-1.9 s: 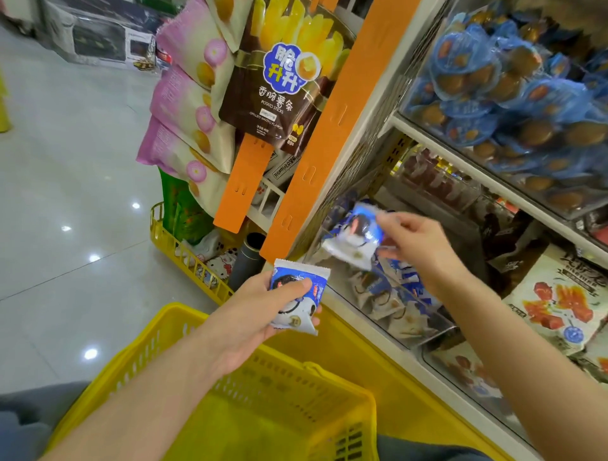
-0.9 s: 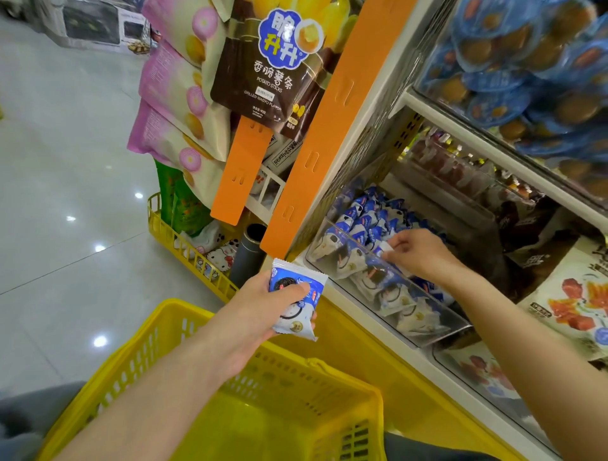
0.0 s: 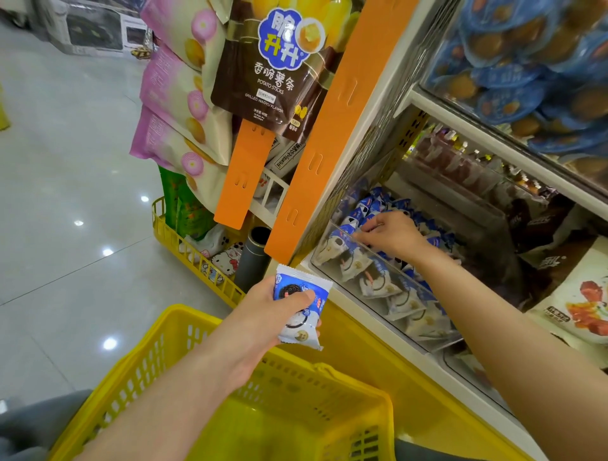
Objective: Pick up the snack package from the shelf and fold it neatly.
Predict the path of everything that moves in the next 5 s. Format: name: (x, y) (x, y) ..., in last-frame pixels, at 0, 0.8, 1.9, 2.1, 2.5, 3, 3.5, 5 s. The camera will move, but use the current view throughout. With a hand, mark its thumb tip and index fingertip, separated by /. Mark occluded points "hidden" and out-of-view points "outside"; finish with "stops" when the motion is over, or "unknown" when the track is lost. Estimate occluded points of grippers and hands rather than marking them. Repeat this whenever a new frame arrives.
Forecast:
blue and white cookie packet: (300, 307) (309, 317) (317, 316) (312, 334) (305, 348) (312, 357) (302, 310) (298, 325)
left hand: (317, 295)/(311, 287) (308, 292)/(313, 292) (299, 295)/(301, 289) (304, 309)/(312, 302) (300, 303)/(305, 324) (304, 309)/(309, 328) (291, 288)/(304, 307) (312, 328)/(285, 315)
right hand: (350, 232)/(360, 233) (361, 247)/(356, 249) (322, 335)/(329, 313) (310, 326)/(318, 291) (305, 321)/(304, 318) (310, 323)/(311, 324) (305, 337)/(303, 333) (306, 320)/(298, 312)

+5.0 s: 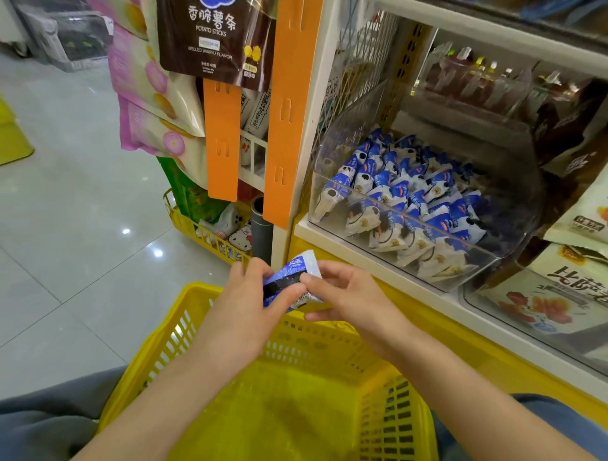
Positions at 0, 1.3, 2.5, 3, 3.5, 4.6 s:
blue and white cookie packet: (292, 281) (290, 271) (298, 290) (294, 293) (283, 276) (280, 247)
left hand: (304, 282)/(280, 275) (272, 261)/(276, 253) (299, 277)/(301, 263) (278, 268)/(287, 253) (269, 259)/(284, 256) (294, 244)/(303, 237)
right hand: (298, 275)/(290, 269) (299, 286)/(304, 262) (300, 278)/(305, 284) (295, 277)/(302, 278) (291, 275)/(290, 262) (368, 153)/(357, 149)

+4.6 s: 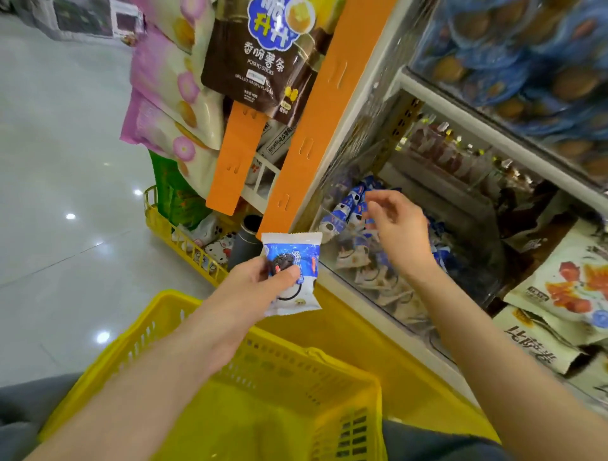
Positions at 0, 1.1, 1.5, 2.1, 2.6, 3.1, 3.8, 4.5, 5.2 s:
blue and white cookie packet: (292, 273) (304, 298) (315, 283) (351, 216) (342, 236) (340, 242) stops
blue and white cookie packet: (333, 222) (301, 282) (289, 314) (275, 291) (272, 279) (293, 313) (288, 340) (304, 298) (303, 327)
left hand: (300, 271)/(306, 265) (286, 245)/(322, 269) (321, 302)/(330, 283) (297, 275)/(299, 268) (289, 266)/(286, 270) (301, 301)/(301, 294) (291, 293)/(294, 313) (280, 270)/(288, 269) (292, 293)/(300, 305)
right hand: (371, 199)/(362, 194) (336, 254)/(331, 259) (326, 259)/(310, 265) (369, 201)/(370, 205) (351, 213)/(357, 222) (297, 275)/(293, 285) (292, 307)/(298, 308) (304, 305)/(296, 295) (300, 299)/(301, 300)

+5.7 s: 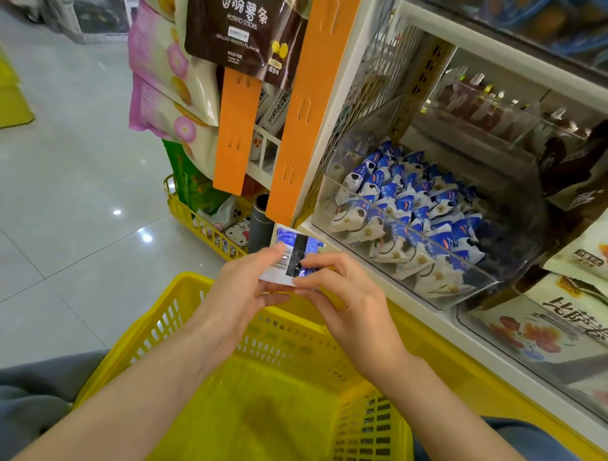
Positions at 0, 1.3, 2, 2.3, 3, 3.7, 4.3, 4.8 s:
blue and white cookie packet: (294, 258) (298, 291) (288, 294) (294, 289) (309, 272) (394, 158) (355, 186) (360, 190)
left hand: (283, 244)/(299, 252) (293, 272)/(290, 273) (270, 280)/(290, 256) (277, 267)/(290, 265) (315, 264)/(314, 256) (348, 192)/(358, 160) (347, 208)/(361, 185) (351, 202)/(366, 177)
right hand: (299, 288)/(295, 280) (299, 277)/(293, 277) (282, 294)/(292, 266) (279, 288)/(302, 254) (323, 255)/(324, 268) (412, 140)/(411, 143) (339, 175)/(343, 182) (373, 148)/(367, 153)

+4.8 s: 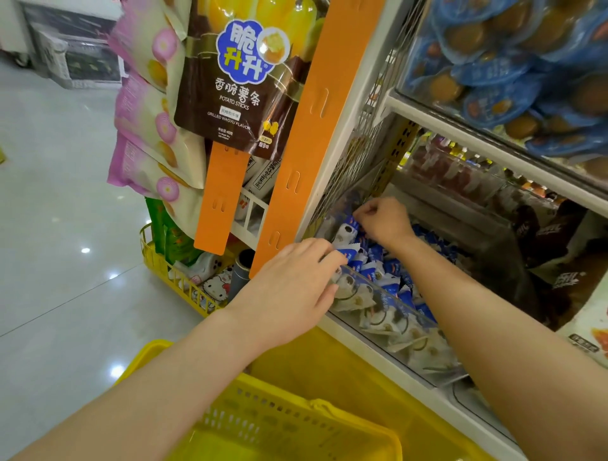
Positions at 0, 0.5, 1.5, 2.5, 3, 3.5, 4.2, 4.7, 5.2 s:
blue and white cookie packet: (347, 232) (336, 287) (289, 369) (286, 353) (274, 365) (283, 409) (278, 341) (287, 360) (278, 379)
left hand: (342, 277)/(356, 250) (323, 279)/(325, 273) (291, 327)/(289, 354) (285, 341)/(279, 331) (277, 349)/(280, 363) (281, 355)/(284, 370) (272, 335)/(284, 333) (279, 362)/(280, 342) (291, 371)/(278, 359)
right hand: (359, 210)/(353, 215) (364, 257)/(360, 264) (300, 345)/(298, 344) (289, 393)/(294, 349) (265, 390)/(269, 344) (285, 369)/(286, 365) (291, 369)/(291, 339) (302, 352)/(304, 358) (283, 370)/(284, 367)

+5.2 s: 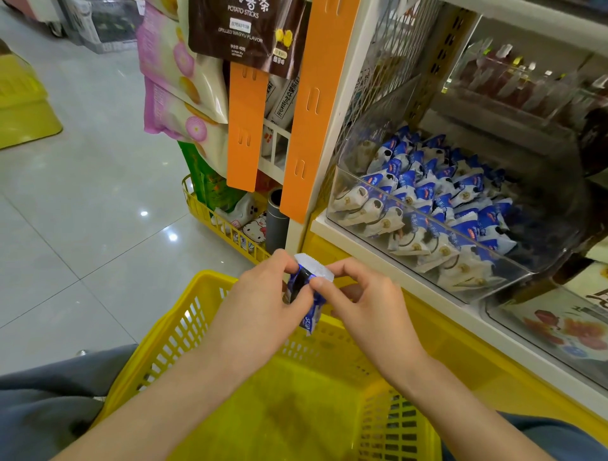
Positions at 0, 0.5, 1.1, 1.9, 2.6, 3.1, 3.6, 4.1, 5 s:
blue and white cookie packet: (308, 290) (306, 298) (308, 287) (317, 273) (309, 285) (318, 258) (301, 242) (308, 204) (302, 228)
blue and white cookie packet: hidden hidden hidden hidden hidden hidden hidden (388, 178) (331, 230)
left hand: (318, 280)/(306, 271) (305, 267)/(304, 272) (291, 258)/(307, 263) (306, 256)/(321, 245) (308, 285)/(313, 269) (310, 260)/(313, 245) (300, 243)/(297, 230) (304, 203)/(303, 192) (303, 214)/(331, 229)
right hand: (310, 277)/(311, 276) (309, 278)/(311, 275) (300, 290)/(299, 254) (300, 278)/(313, 241) (323, 260)/(327, 248) (323, 259)/(324, 250) (361, 214)/(354, 193) (388, 159)/(401, 170) (359, 209)/(359, 215)

